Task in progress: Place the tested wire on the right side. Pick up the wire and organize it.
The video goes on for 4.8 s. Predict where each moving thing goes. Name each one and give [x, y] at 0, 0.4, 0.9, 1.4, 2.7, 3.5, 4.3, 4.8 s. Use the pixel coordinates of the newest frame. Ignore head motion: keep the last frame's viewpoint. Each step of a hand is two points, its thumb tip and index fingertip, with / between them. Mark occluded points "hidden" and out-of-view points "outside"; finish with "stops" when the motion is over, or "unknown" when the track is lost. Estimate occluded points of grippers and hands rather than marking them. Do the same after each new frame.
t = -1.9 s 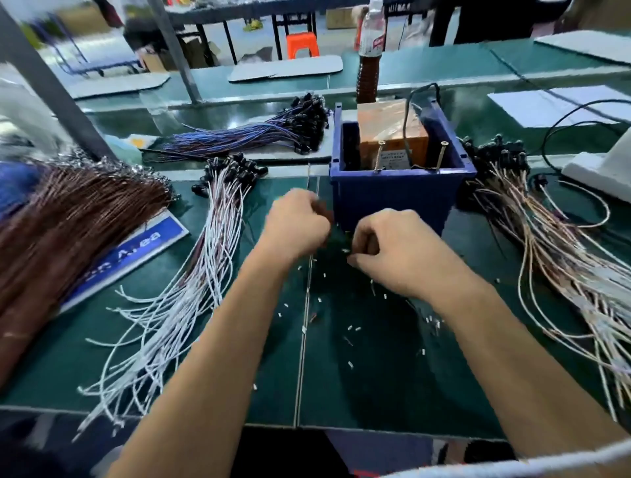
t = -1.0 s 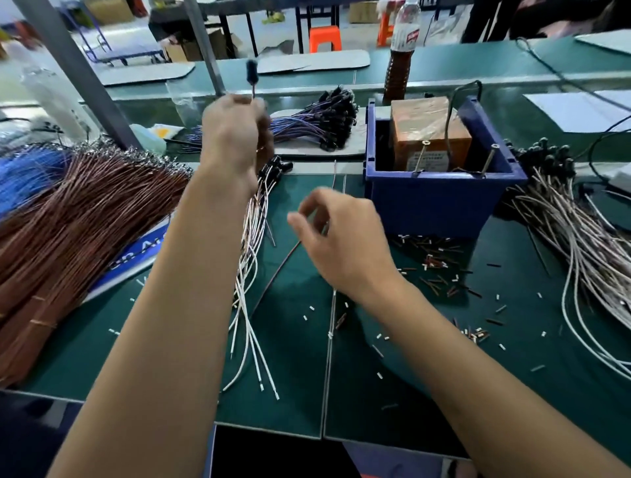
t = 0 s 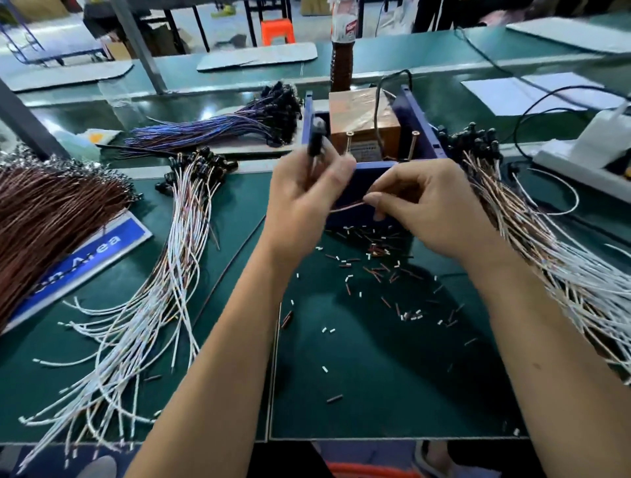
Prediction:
white and brown wire with small bulb: [340, 208] [357, 227] [362, 231] [366, 230] [330, 289] [322, 316] [322, 319] [337, 315]
left hand: [343, 158]/[331, 180] [362, 228]/[360, 215] [358, 221]/[358, 216] [361, 218]/[357, 223] [366, 202]/[376, 197] [373, 207]/[382, 219] [363, 208]/[371, 218] [353, 194]/[368, 207]
right hand: [367, 202]/[370, 204] [374, 215]/[376, 212] [376, 216]/[374, 211] [376, 209]/[377, 214] [372, 240]/[365, 258] [346, 270]/[355, 292] [396, 200]/[395, 205] [390, 201]/[376, 190]

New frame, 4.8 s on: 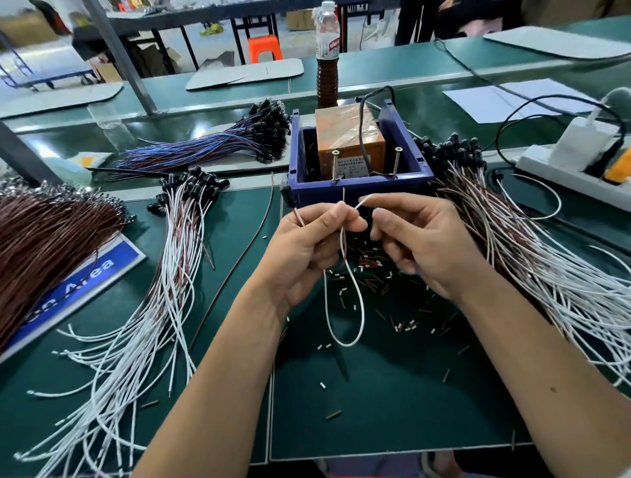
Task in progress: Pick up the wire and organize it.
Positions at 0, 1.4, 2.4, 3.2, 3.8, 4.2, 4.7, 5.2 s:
white and brown wire with small bulb: [331, 330] [343, 299] [344, 305] [367, 300] [527, 158] [572, 160] [534, 205] [502, 220]
left hand: [341, 210]/[356, 222] [320, 192]/[318, 198] [324, 183]/[332, 186] [344, 184]/[351, 189] [504, 152]/[514, 173] [511, 115]/[543, 120] [476, 150]/[484, 162] [470, 193]/[468, 180]
right hand: [377, 215]/[363, 205] [420, 170]/[412, 172] [412, 176]/[402, 179] [447, 169]/[439, 171] [543, 153]/[534, 147] [594, 159]/[588, 188] [600, 219]/[604, 251] [503, 257]/[538, 259]

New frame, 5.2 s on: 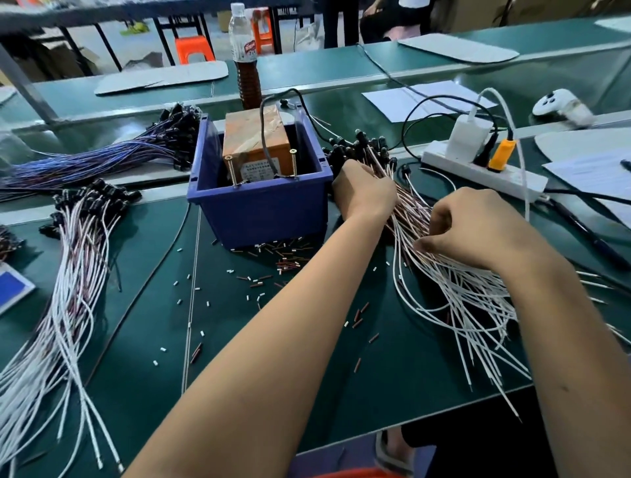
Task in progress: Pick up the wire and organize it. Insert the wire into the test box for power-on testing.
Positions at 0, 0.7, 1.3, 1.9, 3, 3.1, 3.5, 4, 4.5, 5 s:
white and brown wire with small bulb: hidden hidden hidden [87, 260] [215, 200] [218, 199] [219, 218] [230, 224] [270, 232] [277, 241]
left hand: [378, 188]/[374, 177] [209, 253]/[204, 268] [63, 251]/[51, 252] [66, 199]/[81, 199] [55, 142]/[86, 162] [53, 146]/[88, 168] [71, 170]/[106, 193] [163, 170]/[152, 206] [272, 242]/[268, 232] [275, 250]/[274, 246]
right hand: [407, 246]/[433, 244] [222, 276]/[236, 277] [118, 306]/[131, 299] [113, 244]/[124, 260] [244, 214]/[249, 233] [255, 211]/[256, 230] [249, 255]/[254, 249] [261, 222]/[266, 227] [275, 232]/[281, 242] [286, 238]/[281, 237]

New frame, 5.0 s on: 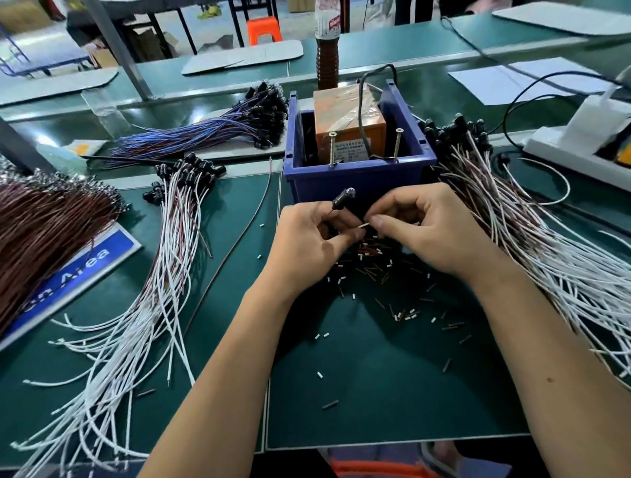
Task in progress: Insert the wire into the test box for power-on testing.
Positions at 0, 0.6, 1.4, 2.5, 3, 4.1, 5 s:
white and brown wire with small bulb: [364, 226] [367, 218] [345, 294] [314, 343] [339, 326] [361, 276] [363, 274]
left hand: [360, 235]/[360, 230] [351, 234]/[348, 232] [339, 203]/[344, 201] [352, 218]/[360, 219] [344, 196]/[361, 198] [330, 171]/[326, 177] [322, 164]/[327, 169]
right hand: [374, 223]/[370, 221] [381, 204]/[387, 213] [411, 196]/[395, 238] [367, 211]/[363, 212] [358, 219]/[356, 236] [429, 157]/[423, 157] [418, 166]/[413, 176]

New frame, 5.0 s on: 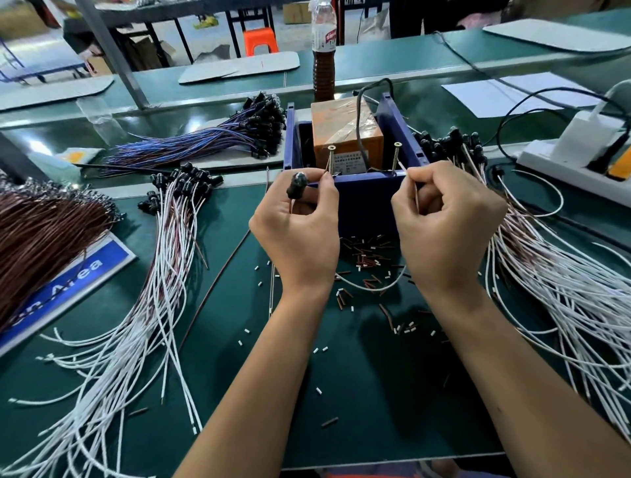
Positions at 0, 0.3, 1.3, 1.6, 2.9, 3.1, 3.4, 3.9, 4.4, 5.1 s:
white and brown wire with small bulb: [363, 288] [360, 292] [362, 295] [440, 282] [518, 221] [514, 226] [507, 223] hidden hidden hidden
left hand: [321, 176]/[326, 181] [323, 173]/[328, 180] [322, 174]/[327, 179] [429, 165]/[433, 173] [463, 141]/[460, 156] [480, 152]/[454, 157] [474, 162]/[453, 158] [429, 231]/[430, 252] [191, 215]/[162, 214] [157, 144]/[150, 145]
right hand: [416, 179]/[412, 189] [418, 178]/[409, 169] [423, 171]/[415, 165] [503, 172]/[512, 152] [524, 250]/[550, 253] [516, 255]/[547, 259] [508, 229]/[529, 239] [402, 251]/[410, 250] [229, 260]/[228, 256] [183, 178]/[185, 208]

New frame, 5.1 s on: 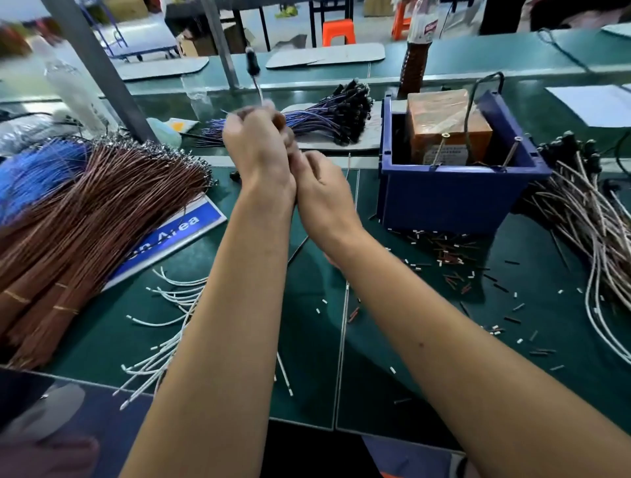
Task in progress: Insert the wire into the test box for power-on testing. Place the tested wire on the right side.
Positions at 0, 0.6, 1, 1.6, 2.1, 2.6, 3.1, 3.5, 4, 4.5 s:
white and brown wire with small bulb: [286, 153] [412, 67] [476, 209] [464, 229] [474, 224] [467, 199] [443, 264] [437, 266] [437, 290] [440, 277]
left hand: [273, 117]/[267, 117] outside [463, 205]/[466, 198] [455, 236]/[452, 234] [442, 229]/[444, 232] [428, 211]/[433, 213] [455, 207]/[459, 209] [455, 213]/[466, 220] [458, 231]/[462, 240] [451, 203]/[463, 211]
right hand: [292, 150]/[287, 179] [488, 59]/[500, 54] [477, 216]/[485, 213] [476, 224]/[476, 224] [506, 200]/[506, 212] outside/[559, 228] [529, 206]/[500, 253] [466, 232]/[437, 271] [486, 213]/[470, 227] [482, 206]/[452, 226]

